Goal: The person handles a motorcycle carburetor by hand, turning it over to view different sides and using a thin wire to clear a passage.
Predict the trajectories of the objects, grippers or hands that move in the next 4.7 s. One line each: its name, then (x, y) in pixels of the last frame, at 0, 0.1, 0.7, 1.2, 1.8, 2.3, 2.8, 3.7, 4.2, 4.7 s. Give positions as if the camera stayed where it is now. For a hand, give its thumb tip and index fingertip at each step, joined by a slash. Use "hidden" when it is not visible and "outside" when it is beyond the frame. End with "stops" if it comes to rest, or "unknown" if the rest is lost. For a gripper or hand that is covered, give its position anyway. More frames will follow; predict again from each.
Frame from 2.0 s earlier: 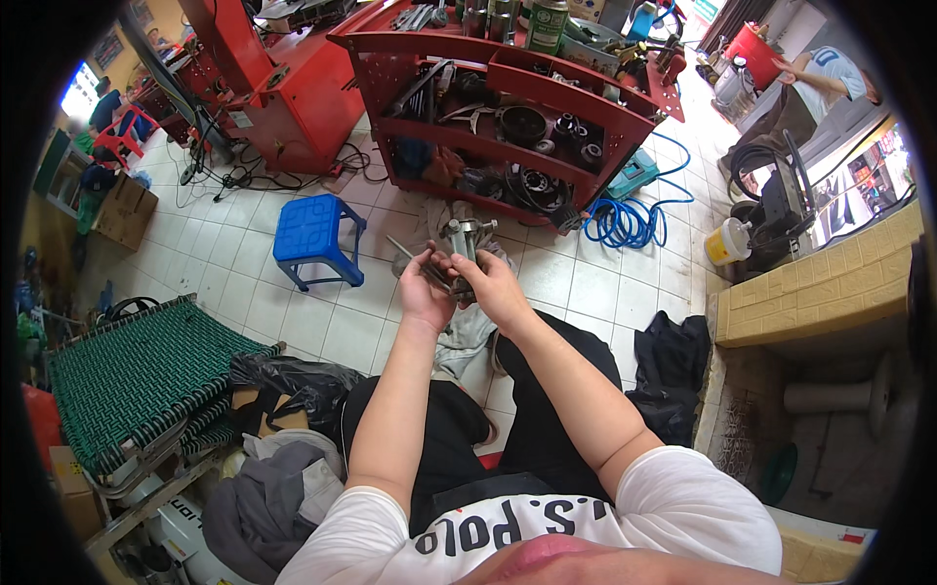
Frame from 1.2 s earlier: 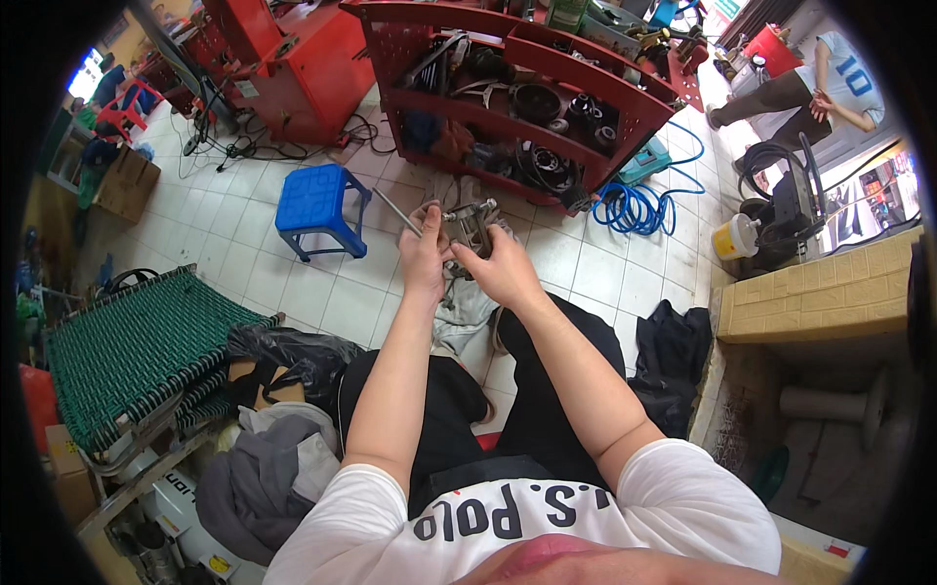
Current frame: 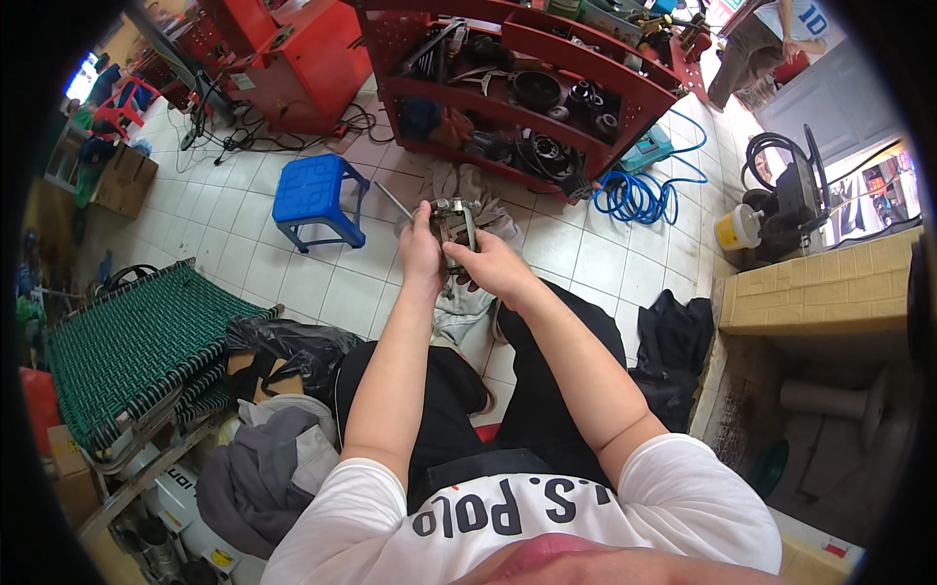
left hand: (421, 203)/(442, 207) (422, 202)/(440, 205) (440, 199)/(440, 194) (422, 197)/(429, 194) (428, 196)/(436, 197) (423, 199)/(425, 209) (423, 200)/(427, 210) (423, 200)/(427, 205) (417, 198)/(423, 211) (420, 196)/(428, 203)
right hand: (444, 244)/(451, 252) (448, 245)/(454, 248) (457, 235)/(473, 226) (454, 235)/(458, 236) (454, 234)/(470, 229) (448, 240)/(466, 240) (454, 234)/(470, 237) (454, 233)/(469, 237) (454, 230)/(463, 245) (460, 221)/(468, 236)

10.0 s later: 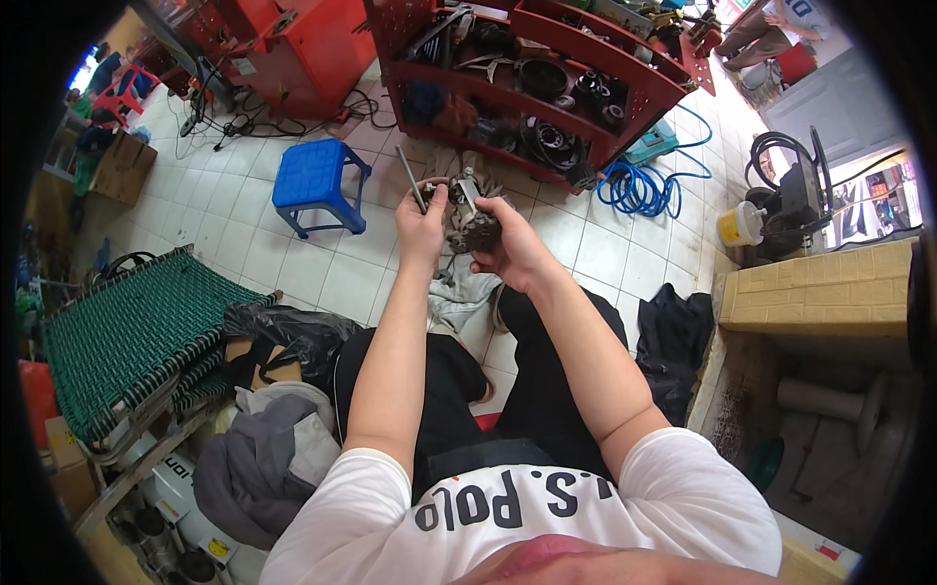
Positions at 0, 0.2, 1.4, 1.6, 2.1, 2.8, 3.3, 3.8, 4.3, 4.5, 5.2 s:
thin metal rod: (411, 178) (404, 182) (393, 185) (399, 182) (396, 184) (394, 186) (382, 194) (405, 181) (419, 178) stops
left hand: (441, 184)/(443, 184) (442, 185)/(443, 185) (431, 182)/(427, 181) (434, 183)/(435, 177) (431, 183)/(432, 178) (432, 182)/(433, 175) (415, 181)/(421, 178) (439, 184)/(437, 179) (432, 183)/(434, 191) stops
right hand: (482, 199)/(472, 221) (485, 198)/(474, 221) (481, 201)/(474, 222) (484, 199)/(477, 219) (479, 203)/(473, 223) (481, 201)/(472, 224) (444, 239)/(466, 222) (470, 207)/(464, 222) (461, 217)/(465, 230) stops

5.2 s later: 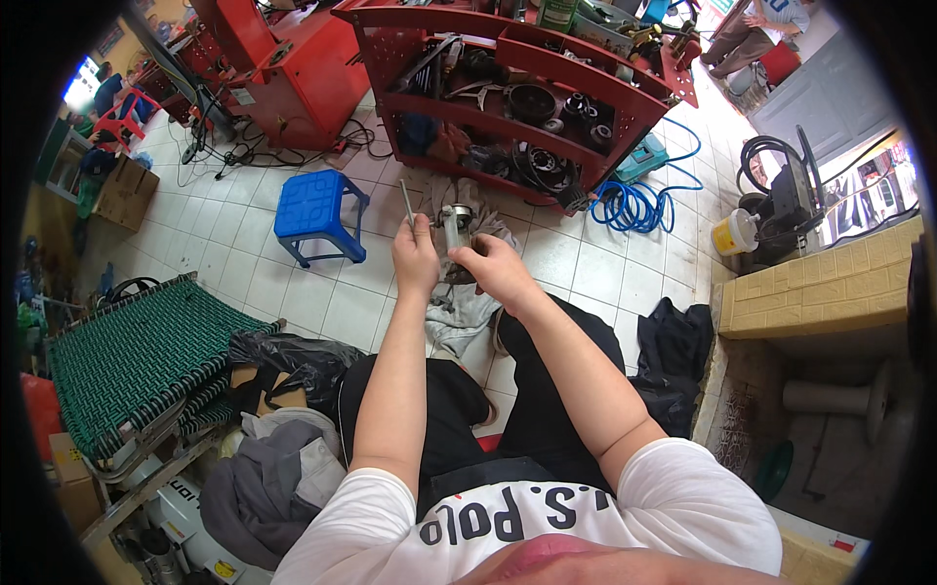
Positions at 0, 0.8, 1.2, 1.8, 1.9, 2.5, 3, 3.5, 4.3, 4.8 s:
thin metal rod: (408, 208) (432, 211) (427, 207) (425, 204) (416, 205) (426, 210) (429, 209) (425, 208) (412, 205) (416, 209)
left hand: (421, 214)/(428, 225) (438, 218)/(438, 222) (436, 217)/(435, 226) (432, 216)/(447, 229) (433, 217)/(442, 225) (437, 220)/(434, 231) (439, 219)/(435, 226) (430, 216)/(434, 237) (438, 217)/(438, 222) (441, 222)/(437, 215)
right hand: (452, 251)/(460, 258) (474, 236)/(464, 250) (466, 245)/(463, 251) (470, 257)/(480, 243) (463, 252)/(470, 255) (462, 253)/(468, 255) (473, 239)/(470, 252) (465, 250)/(472, 253) (465, 247)/(473, 248) (469, 242)/(473, 254)

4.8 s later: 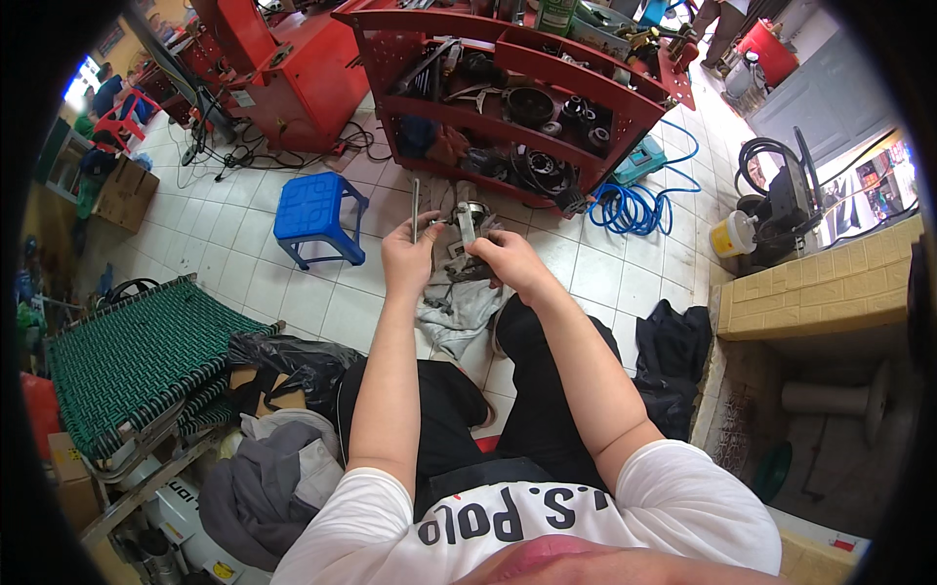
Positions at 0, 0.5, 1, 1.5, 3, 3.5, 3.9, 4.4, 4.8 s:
thin metal rod: (416, 211) (413, 210) (420, 211) (425, 212) (440, 214) (430, 214) stops
left hand: (441, 224)/(437, 217) (439, 221)/(437, 211) (441, 225)/(439, 215) (444, 227)/(442, 217) (442, 226)/(437, 227) (437, 233)/(444, 245) (443, 228)/(442, 226) stops
right hand: (468, 244)/(472, 255) (469, 242)/(469, 254) (470, 243)/(470, 255) (468, 244)/(472, 257) (471, 245)/(466, 259) (474, 264)/(487, 239) (469, 249)/(473, 262) (466, 256)/(480, 249) (466, 249)/(473, 256)

